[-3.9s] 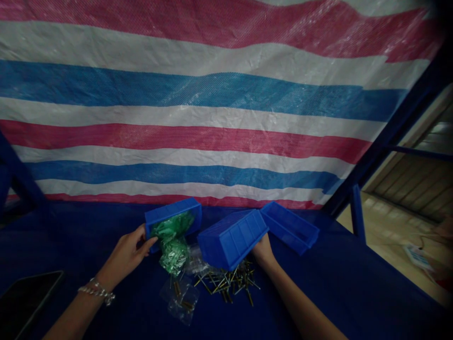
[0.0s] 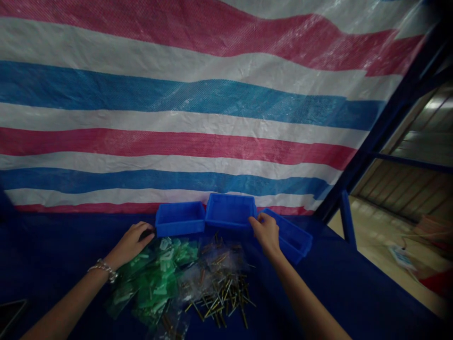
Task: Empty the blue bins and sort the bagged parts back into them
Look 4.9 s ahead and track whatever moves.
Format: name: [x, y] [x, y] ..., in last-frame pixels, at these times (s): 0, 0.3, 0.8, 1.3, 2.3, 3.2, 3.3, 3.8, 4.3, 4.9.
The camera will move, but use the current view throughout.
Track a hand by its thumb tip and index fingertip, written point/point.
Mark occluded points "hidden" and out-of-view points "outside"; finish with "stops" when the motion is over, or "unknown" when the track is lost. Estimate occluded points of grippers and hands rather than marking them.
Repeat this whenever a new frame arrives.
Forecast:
blue plastic bin: [231, 212] [223, 218] stops
clear bag of screws: hidden hidden hidden hidden [208, 279] [223, 214] [222, 214] [220, 218] stops
green bag of white parts: hidden hidden hidden hidden hidden hidden hidden [151, 255] [154, 251] [165, 240]
left hand: [155, 235]/[155, 234] [151, 248]/[153, 247] [168, 246]/[170, 248] [219, 268]/[230, 257] [207, 294]/[219, 301] [215, 309]/[220, 282] [211, 302]/[216, 275] [153, 266]/[157, 254] [144, 262]/[149, 256] [162, 238]/[163, 238]
right hand: [252, 219]/[254, 226] [245, 213]/[246, 221] [235, 231]/[235, 233] [225, 268]/[220, 259] [222, 288]/[217, 286] [235, 214]/[233, 210] [235, 216]/[233, 211] [239, 242]/[236, 237] [238, 246]/[234, 247] [238, 245]/[234, 250]

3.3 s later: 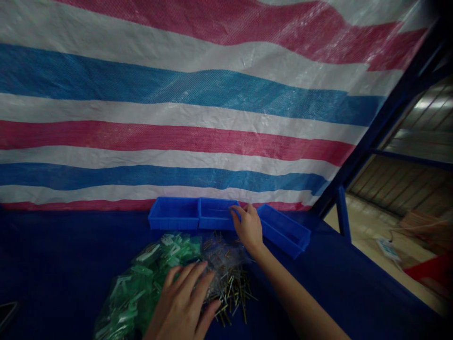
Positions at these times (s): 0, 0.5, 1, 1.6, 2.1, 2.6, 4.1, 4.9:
green bag of white parts: hidden [148, 253] [152, 248] [164, 237] [204, 290] hidden [206, 276] [205, 276]
left hand: [212, 298]/[217, 272] [152, 264]/[156, 252] [142, 260]/[147, 254] [160, 236]/[162, 235] [182, 253]/[184, 252] [192, 272]/[203, 268] [201, 283]/[203, 280] [196, 281]/[201, 271]
right hand: [234, 212]/[232, 207] [239, 238]/[236, 233] [238, 241]/[234, 243] [238, 241]/[234, 246] [236, 241]/[233, 245] outside/[193, 293] [209, 284]/[208, 284] [215, 281]/[210, 282]

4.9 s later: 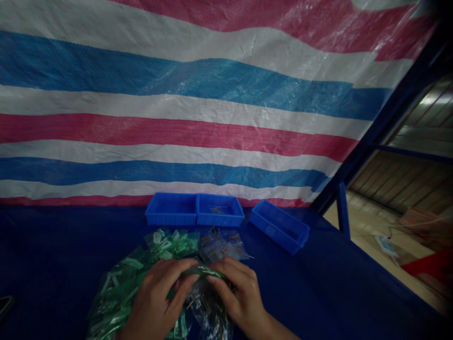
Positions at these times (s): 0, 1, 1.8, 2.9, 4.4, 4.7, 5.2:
blue plastic bin: [172, 209] [172, 209] [169, 213] [165, 215] stops
green bag of white parts: [201, 272] [141, 202] [153, 216] [163, 218] stops
clear bag of screws: hidden hidden hidden [237, 236] [224, 244] [222, 244] [218, 204]
left hand: [192, 277]/[197, 267] [152, 231]/[147, 204] [154, 230]/[158, 217] [158, 237]/[161, 225] stops
right hand: [211, 278]/[206, 278] [225, 255]/[216, 236] [221, 253]/[219, 241] [233, 240]/[233, 238] [234, 240]/[228, 234] [228, 254]/[221, 232] [217, 208]/[220, 197]

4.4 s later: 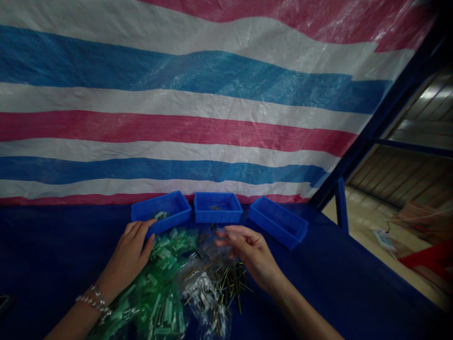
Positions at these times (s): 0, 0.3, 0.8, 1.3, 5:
clear bag of screws: [221, 240] [219, 240] [216, 201] [215, 206] [215, 206]
right hand: [230, 236]/[225, 230] [225, 250]/[218, 228] [215, 205]/[218, 194] [214, 227]/[215, 218] [271, 247]/[271, 225]

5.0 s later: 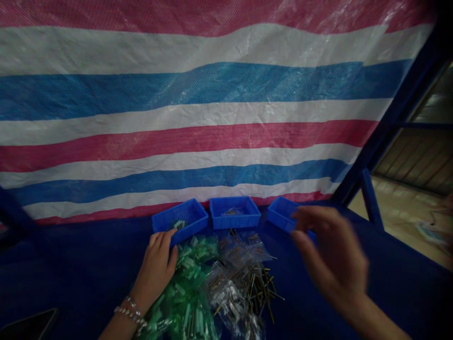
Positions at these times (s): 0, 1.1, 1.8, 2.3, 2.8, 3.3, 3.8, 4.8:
clear bag of screws: hidden hidden [247, 254] [256, 244] [258, 246] [256, 253] [229, 214] [232, 212]
left hand: [176, 245]/[180, 231] [177, 245]/[180, 230] [177, 245]/[179, 231] [177, 245]/[180, 231] [177, 246]/[180, 231] [177, 245]/[180, 230] [177, 246]/[181, 230] [188, 255]/[191, 246]
right hand: [300, 252]/[296, 229] [244, 275]/[237, 258] [257, 265]/[246, 262] [264, 243]/[265, 236] [259, 249]/[257, 248] [256, 257]/[256, 256] [238, 218]/[230, 211] [206, 265]/[204, 259]

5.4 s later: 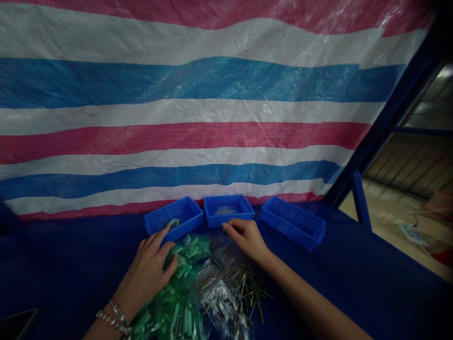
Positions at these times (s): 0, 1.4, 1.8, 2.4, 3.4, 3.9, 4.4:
green bag of white parts: hidden [187, 251] [191, 250] [189, 249] [177, 263] [190, 249] [191, 250]
left hand: [175, 254]/[177, 248] [192, 258]/[190, 245] [190, 257]/[189, 253] [189, 251]/[187, 248] [185, 258]/[186, 255] [183, 251]/[190, 245] [182, 251]/[193, 248]

